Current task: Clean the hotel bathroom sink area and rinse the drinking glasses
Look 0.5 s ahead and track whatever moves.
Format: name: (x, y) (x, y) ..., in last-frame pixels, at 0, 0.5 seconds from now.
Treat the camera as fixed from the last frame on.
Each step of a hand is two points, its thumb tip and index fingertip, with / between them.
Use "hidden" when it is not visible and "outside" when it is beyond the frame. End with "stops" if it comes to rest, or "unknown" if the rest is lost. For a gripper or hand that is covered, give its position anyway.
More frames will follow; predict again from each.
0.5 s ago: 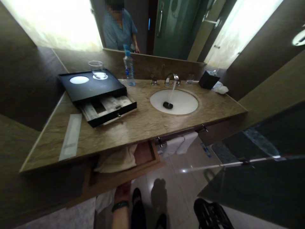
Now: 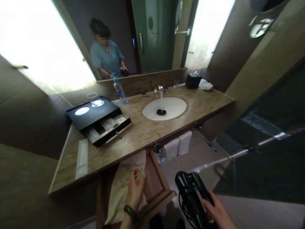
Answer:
black hair dryer: (193, 197) (208, 220)
right hand: (201, 198)/(200, 193) (216, 216)/(213, 209)

